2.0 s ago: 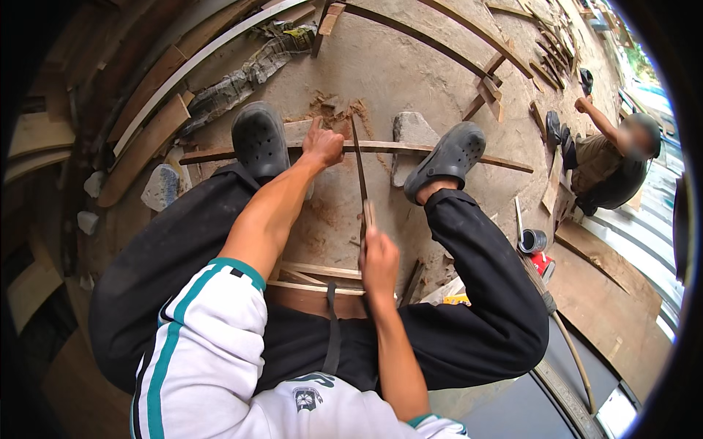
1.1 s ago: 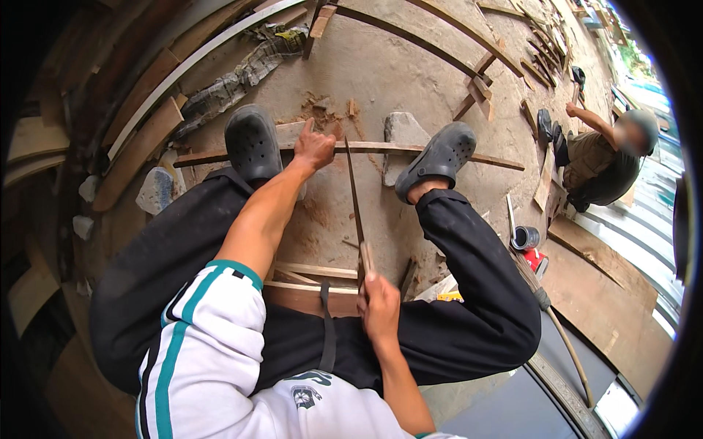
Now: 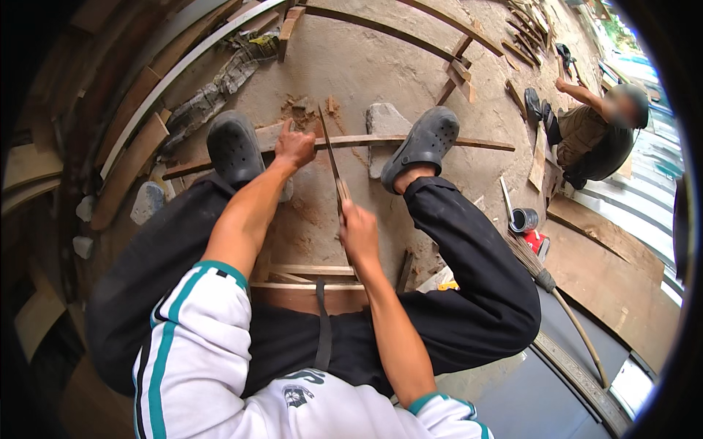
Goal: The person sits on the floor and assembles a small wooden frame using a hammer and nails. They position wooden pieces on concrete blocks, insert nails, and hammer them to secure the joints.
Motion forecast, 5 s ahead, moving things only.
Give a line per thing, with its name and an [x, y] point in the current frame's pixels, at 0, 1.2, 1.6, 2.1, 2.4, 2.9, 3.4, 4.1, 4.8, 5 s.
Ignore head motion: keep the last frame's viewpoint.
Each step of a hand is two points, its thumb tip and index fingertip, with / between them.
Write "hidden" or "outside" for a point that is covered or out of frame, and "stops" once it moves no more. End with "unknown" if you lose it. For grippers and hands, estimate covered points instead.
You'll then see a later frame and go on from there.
hand saw with wooden handle: [337, 176] [339, 219] [341, 191] [343, 217] [340, 205] [369, 239] [433, 240] [450, 224] [428, 192] [424, 196]
long wooden strip: [417, 140] [417, 140] [417, 140] [417, 140] [417, 140] [417, 140] [424, 139] [425, 149] [434, 155] [430, 154]
short wooden strip: [244, 157] [238, 155] [247, 157] [245, 156] [245, 158] [255, 167] [265, 194] stops
left hand: [308, 146]/[307, 147] [303, 148]/[302, 149] [307, 149]/[306, 149] [303, 150]/[302, 149] [306, 150]/[302, 149] [317, 154]/[319, 129] [326, 134]/[319, 134] [334, 143]/[332, 141] [345, 142]/[341, 143] [334, 144]/[324, 142]
right hand: [348, 202]/[344, 228] [350, 258]/[347, 280] [353, 223]/[350, 247] [356, 254]/[353, 276] [352, 242]/[349, 262] [384, 281]/[395, 297] [457, 294]/[441, 311] [458, 270]/[442, 285] [435, 237]/[419, 254] [427, 241]/[409, 256]

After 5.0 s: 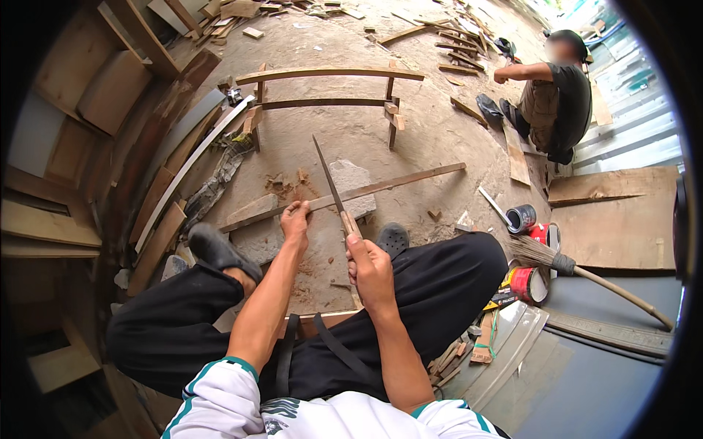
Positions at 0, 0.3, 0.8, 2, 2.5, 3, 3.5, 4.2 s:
hand saw with wooden handle: [338, 203] [329, 203] [319, 211] [481, 119] [526, 125] [510, 141] [518, 167] [485, 167]
long wooden strip: [382, 185] [349, 190] [336, 197] [344, 203] [338, 215] [345, 197] [353, 185] [322, 187]
left hand: [305, 201]/[299, 202] [263, 209]/[260, 210] [255, 228]/[252, 228] [218, 244]/[222, 240] [223, 245]/[235, 246] [208, 222]/[216, 222] [210, 197]/[218, 194] [213, 204]/[218, 217]
right hand: [352, 237]/[349, 257] [347, 235]/[347, 257] [334, 239]/[338, 258] [463, 179]/[478, 172] [456, 199]/[487, 188] [479, 185]/[492, 177] [504, 181]/[513, 180] [462, 159]/[464, 169]

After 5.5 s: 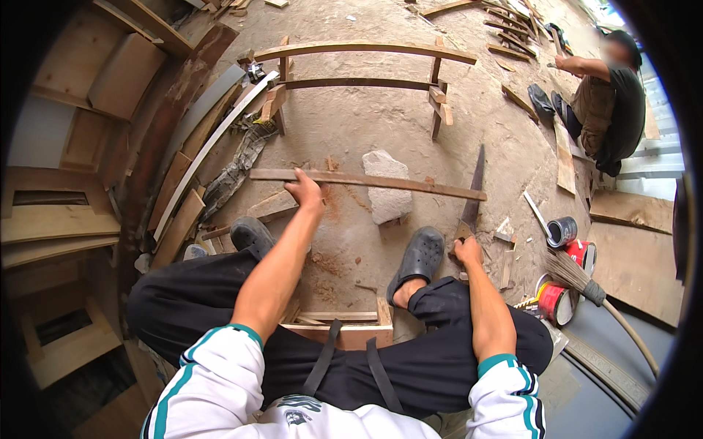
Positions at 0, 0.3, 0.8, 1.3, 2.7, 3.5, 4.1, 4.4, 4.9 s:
hand saw with wooden handle: [473, 201] [445, 178] stops
long wooden strip: [368, 181] [408, 204] [456, 209] [431, 214] [416, 212] stops
wooden frame: [358, 82] [358, 82] [358, 82] [358, 82] [323, 142] [329, 140] [316, 133] stops
left hand: [298, 168]/[292, 178] [351, 199]/[348, 208] [374, 265]/[370, 271] [261, 134]/[268, 149] [245, 187]/[237, 192] [242, 161]/[252, 183] [231, 174]/[246, 184] [235, 170]/[243, 178] [231, 172]/[230, 170]
right hand: [455, 239]/[466, 242] [469, 200]/[460, 206] [455, 201]/[469, 202] [448, 179]/[463, 195] [420, 166]/[424, 174] [417, 147]/[419, 162] [409, 148]/[411, 151] stops

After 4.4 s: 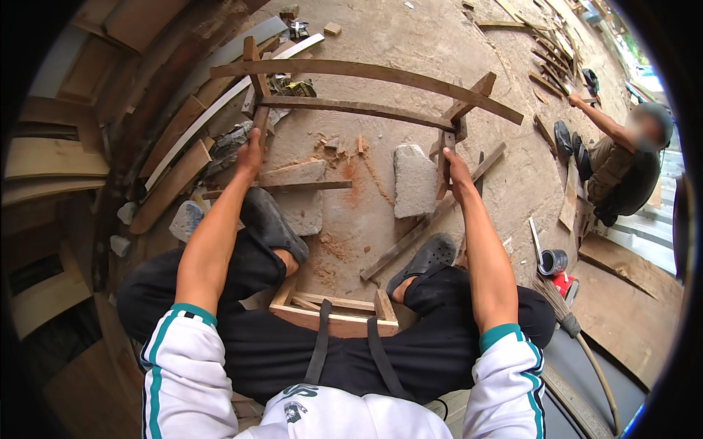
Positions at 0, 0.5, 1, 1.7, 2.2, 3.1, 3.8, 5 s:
left hand: [256, 128]/[260, 139] [251, 129]/[248, 127] [264, 137]/[247, 139] [265, 136]/[248, 139] [265, 126]/[247, 131] [265, 129]/[246, 129] [265, 131]/[246, 131] [266, 135]/[247, 136]
right hand: [445, 148]/[440, 153] [446, 151]/[441, 157] [446, 157]/[436, 164] [447, 156]/[443, 165] [448, 150]/[453, 156] [447, 149]/[459, 148] [410, 157]/[415, 148] [433, 164]/[439, 163]

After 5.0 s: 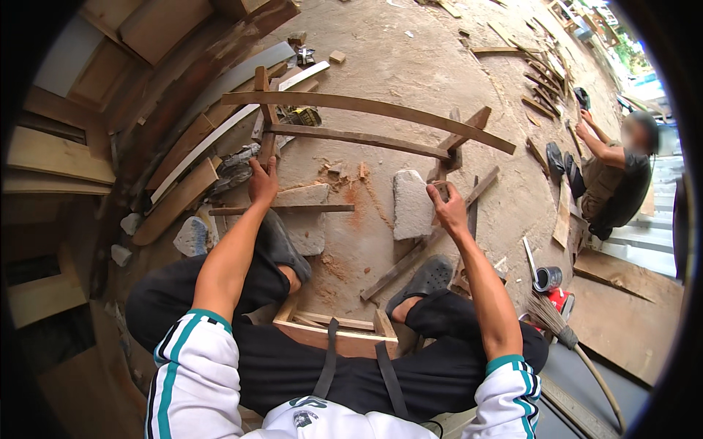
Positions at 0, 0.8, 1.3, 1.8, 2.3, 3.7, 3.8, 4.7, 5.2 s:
short wooden strip: [282, 209] [282, 209] [282, 209] [281, 210] [375, 202] [360, 217] stops
pale concrete block: [413, 204] [413, 204] [413, 204] [413, 204] [413, 204] [345, 212] [304, 217] [300, 206] [300, 206]
left hand: [274, 157]/[256, 158] [277, 168]/[253, 160] [275, 164]/[252, 157] [278, 167]/[254, 160] [277, 160]/[255, 153] [277, 157]/[262, 151] [277, 161]/[262, 156] [279, 183]/[266, 178] [271, 187]/[258, 181]
right hand: [432, 188]/[437, 187] [430, 244]/[438, 245] [362, 258]/[373, 247] [337, 220]/[337, 208] [388, 258]/[397, 254] [354, 247]/[371, 207] [332, 245]/[329, 201] [409, 166]/[436, 148] [435, 174]/[442, 189]

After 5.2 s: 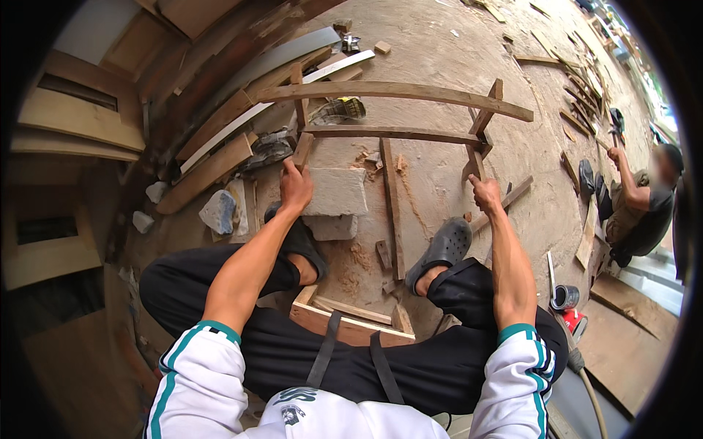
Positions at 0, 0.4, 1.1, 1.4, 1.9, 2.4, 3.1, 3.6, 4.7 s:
wooden frame: [393, 132] [401, 145] [406, 146] [407, 149] [407, 142] [411, 154] [407, 153] [410, 155] [431, 155]
left hand: [306, 168]/[294, 161] [318, 187]/[303, 179] [326, 189]/[311, 190] [325, 190]/[310, 188] [328, 182]/[312, 179] [328, 192]/[312, 187] [324, 190]/[310, 198] [323, 193]/[309, 195] [344, 184]/[329, 189]
right hand: [470, 175]/[477, 191] [481, 190]/[482, 198] [484, 191]/[491, 197] [483, 200]/[490, 205] [487, 194]/[497, 196] [481, 213]/[484, 216] [480, 210]/[479, 216] [479, 204]/[480, 214] [464, 206]/[477, 194]

